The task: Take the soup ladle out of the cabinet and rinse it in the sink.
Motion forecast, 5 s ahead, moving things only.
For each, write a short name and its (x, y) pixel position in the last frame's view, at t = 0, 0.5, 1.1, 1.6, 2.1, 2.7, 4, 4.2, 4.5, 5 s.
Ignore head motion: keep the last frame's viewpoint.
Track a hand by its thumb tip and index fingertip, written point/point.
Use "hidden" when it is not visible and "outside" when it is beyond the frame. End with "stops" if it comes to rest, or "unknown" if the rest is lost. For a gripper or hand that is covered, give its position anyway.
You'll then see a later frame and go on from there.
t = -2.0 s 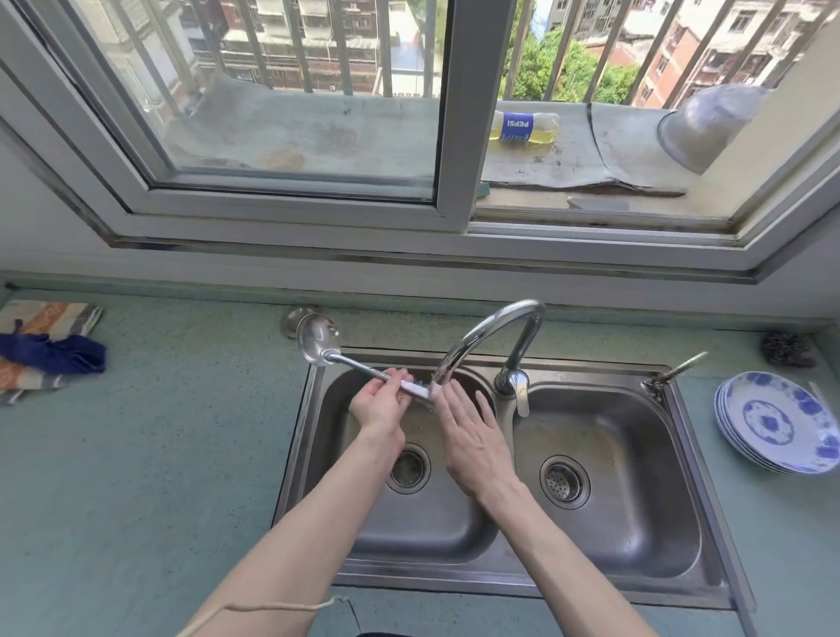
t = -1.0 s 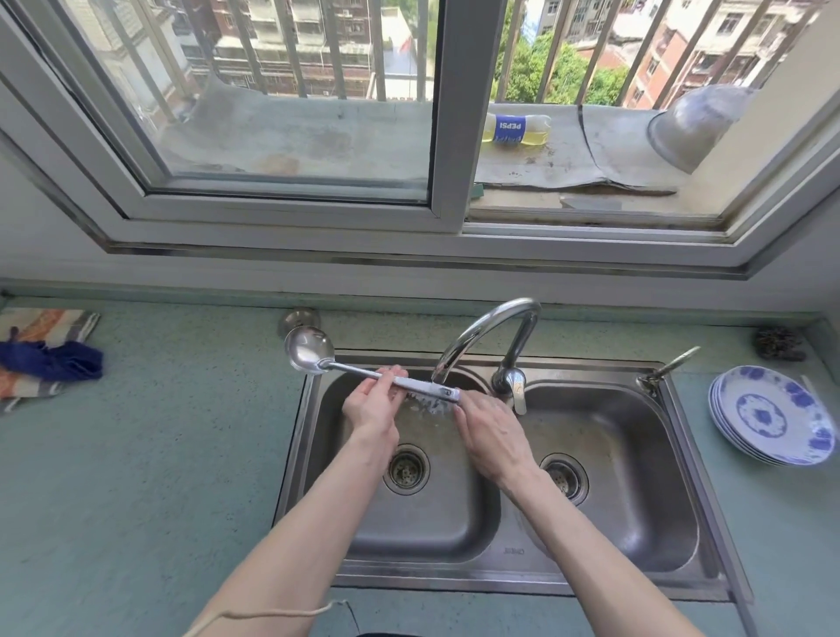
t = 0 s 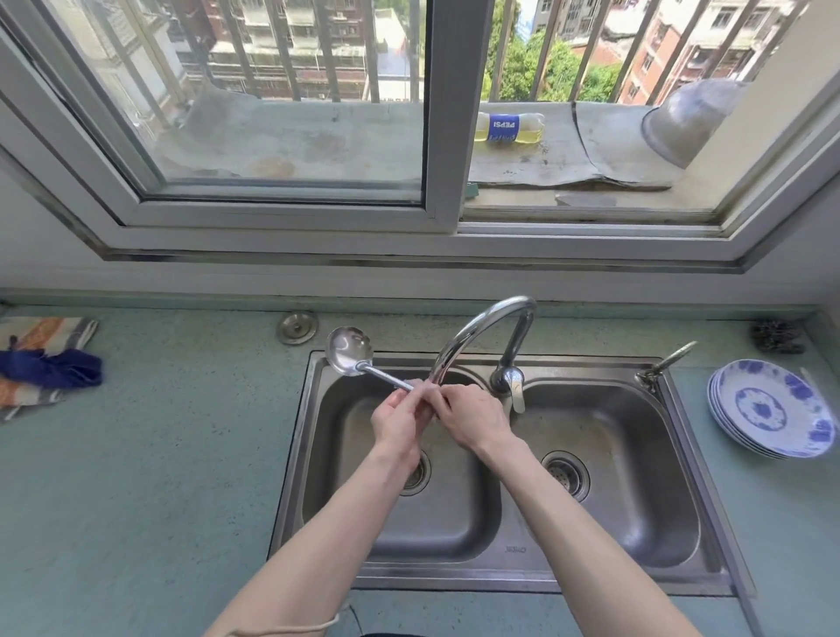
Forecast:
steel soup ladle: (388, 378) (428, 389) (440, 395) (458, 423) (475, 438) (472, 425) (465, 423) (461, 426) (470, 427) (478, 436)
left hand: (428, 390)/(425, 385) (441, 396)/(440, 387) (453, 399)/(451, 391) (417, 388)/(428, 398) (417, 390)/(426, 410) (414, 392)/(428, 414) (437, 385)/(422, 383) (429, 375)/(415, 389) (425, 369)/(432, 384) (434, 378)/(438, 398)
right hand: (427, 384)/(430, 400) (472, 416)/(472, 447) (487, 423)/(487, 460) (510, 443)/(515, 479) (527, 449)/(533, 487) (522, 445)/(541, 472) (528, 448)/(521, 482) (526, 447)/(527, 485) (537, 447)/(544, 494) (557, 451)/(563, 498)

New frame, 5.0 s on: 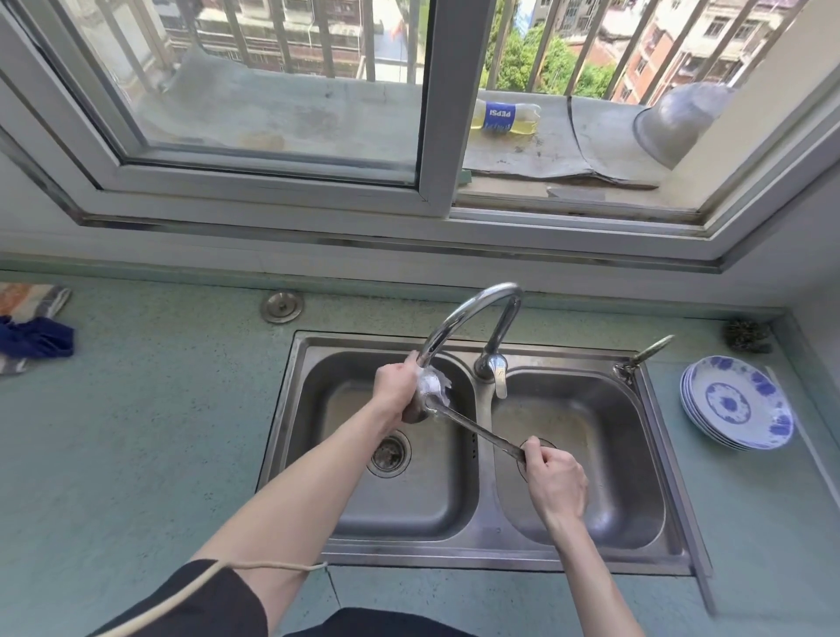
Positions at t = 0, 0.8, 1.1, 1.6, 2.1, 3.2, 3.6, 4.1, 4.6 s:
steel soup ladle: (461, 419) (463, 407) (462, 407) (465, 399) (448, 401) (426, 382) (416, 378) (397, 374) (372, 354)
left hand: (419, 361)/(423, 380) (432, 363)/(424, 382) (409, 360)/(424, 372) (402, 363)/(422, 365) (391, 363)/(402, 368) (399, 359)/(406, 360) (427, 380)/(428, 381) (396, 368)/(405, 373) (412, 365)/(400, 362)
right hand: (537, 436)/(540, 480) (542, 422)/(530, 457) (545, 420)/(533, 455) (543, 422)/(528, 456) (518, 416)/(507, 456) (491, 406)/(492, 438) (483, 409)/(472, 429) (470, 404)/(465, 422) (448, 378)/(440, 396)

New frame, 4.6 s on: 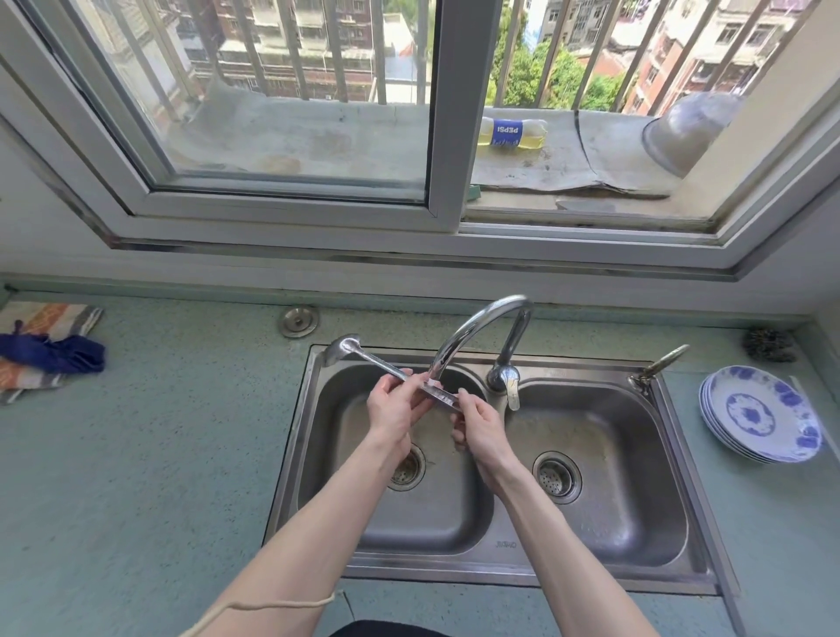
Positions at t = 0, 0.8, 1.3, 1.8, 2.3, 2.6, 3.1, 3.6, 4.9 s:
steel soup ladle: (385, 366) (370, 360) (384, 366) (383, 362) (378, 362) (369, 361) (400, 366) (419, 384) (449, 403)
left hand: (423, 377)/(412, 374) (405, 366)/(395, 363) (415, 374)/(411, 370) (410, 368)/(407, 366) (407, 366)/(403, 366) (398, 364)/(394, 366) (422, 370)/(427, 373) (445, 388)/(450, 390) (412, 395)/(411, 395)
right hand: (459, 390)/(451, 408) (427, 369)/(428, 395) (452, 374)/(436, 414) (450, 378)/(446, 410) (440, 381)/(432, 400) (422, 376)/(427, 403) (464, 389)/(446, 417) (475, 403)/(472, 424) (520, 410)/(524, 436)

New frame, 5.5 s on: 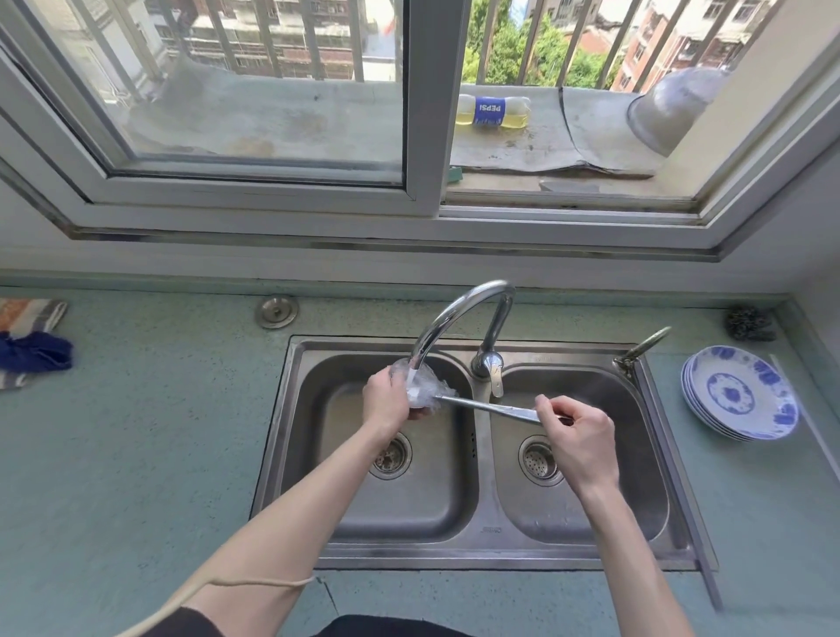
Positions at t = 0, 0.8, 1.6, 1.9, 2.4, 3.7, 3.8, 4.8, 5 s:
steel soup ladle: (466, 403) (441, 393) (355, 356) (325, 360) (363, 368) (418, 385) (425, 385) (389, 398) (384, 392)
left hand: (406, 365)/(415, 384) (401, 385)/(407, 381) (366, 359)/(361, 350) (334, 357)/(329, 353) (367, 358)/(361, 364) (416, 375)/(416, 373) (421, 375)/(423, 373) (386, 390)/(388, 387) (391, 389)/(391, 390)
right hand: (541, 398)/(543, 427) (503, 399)/(506, 429) (421, 374)/(417, 402) (398, 363)/(397, 397) (443, 352)/(428, 375) (508, 381)/(495, 406) (526, 383)/(509, 396) (499, 419)/(488, 398) (431, 434)/(421, 438)

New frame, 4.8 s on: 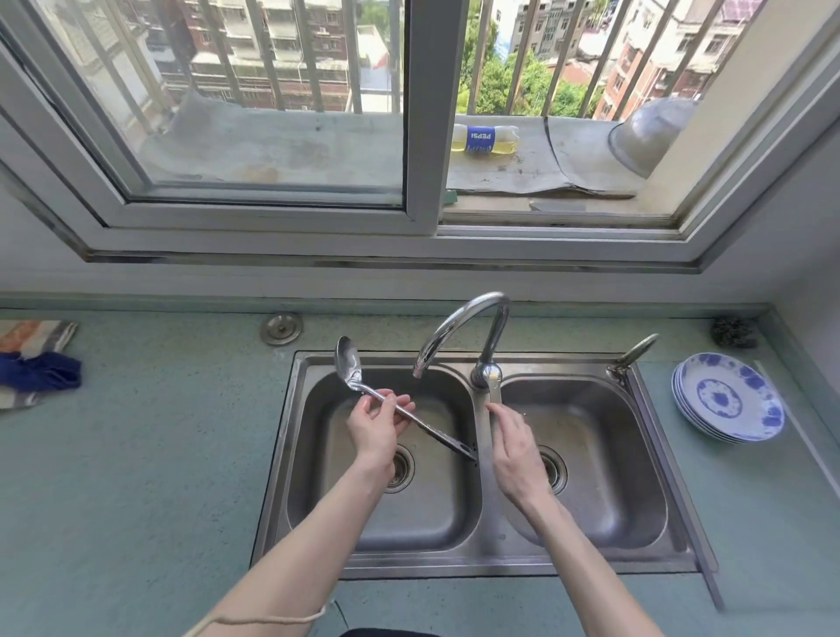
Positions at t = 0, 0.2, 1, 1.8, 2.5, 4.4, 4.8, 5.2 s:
steel soup ladle: (394, 407) (389, 401) (340, 436) outside hidden hidden hidden hidden
left hand: (391, 399)/(392, 396) (396, 398)/(396, 398) (350, 437)/(348, 435) outside unknown
right hand: (500, 425)/(488, 405) (435, 439)/(426, 444) (385, 478)/(386, 492) outside unknown

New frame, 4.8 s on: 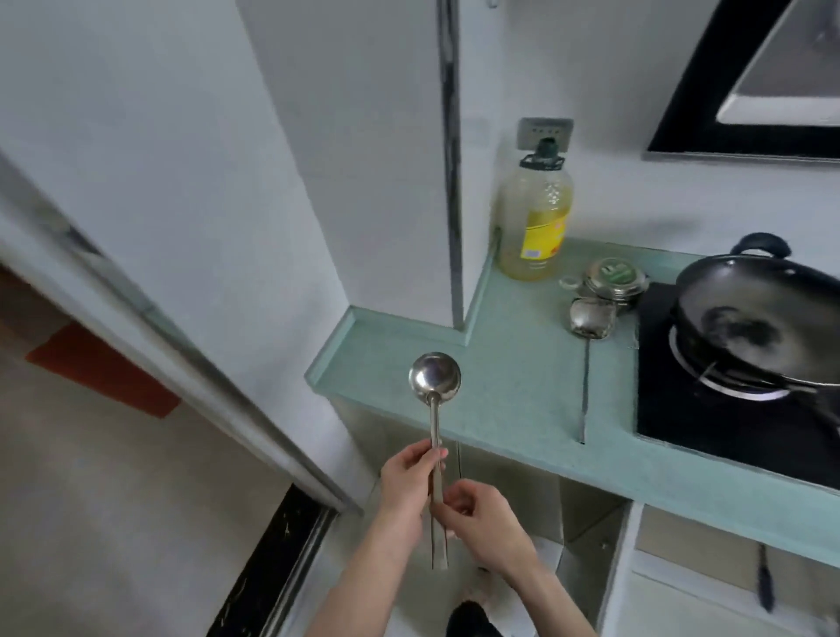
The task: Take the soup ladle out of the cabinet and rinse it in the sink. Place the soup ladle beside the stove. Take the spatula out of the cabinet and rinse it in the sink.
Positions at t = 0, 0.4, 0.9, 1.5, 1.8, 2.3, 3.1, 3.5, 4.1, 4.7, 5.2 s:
steel soup ladle: (436, 440) (495, 366) (541, 337) (542, 346) (538, 342) (534, 341) (535, 345) (535, 345) (535, 345) (535, 345) hidden
left hand: (445, 455)/(443, 448) (503, 375)/(501, 373) (541, 351)/(539, 348) (542, 361)/(538, 353) (534, 361)/(536, 352) (525, 363)/(525, 354) (523, 381)/(519, 360) (565, 463)/(564, 427) outside outside outside
right hand: (435, 512)/(441, 517) (485, 418)/(489, 424) (524, 377)/(533, 382) (537, 389)/(540, 399) (536, 388)/(539, 395) (535, 391)/(534, 394) (553, 397)/(581, 385) (613, 502)/(658, 486) outside outside outside

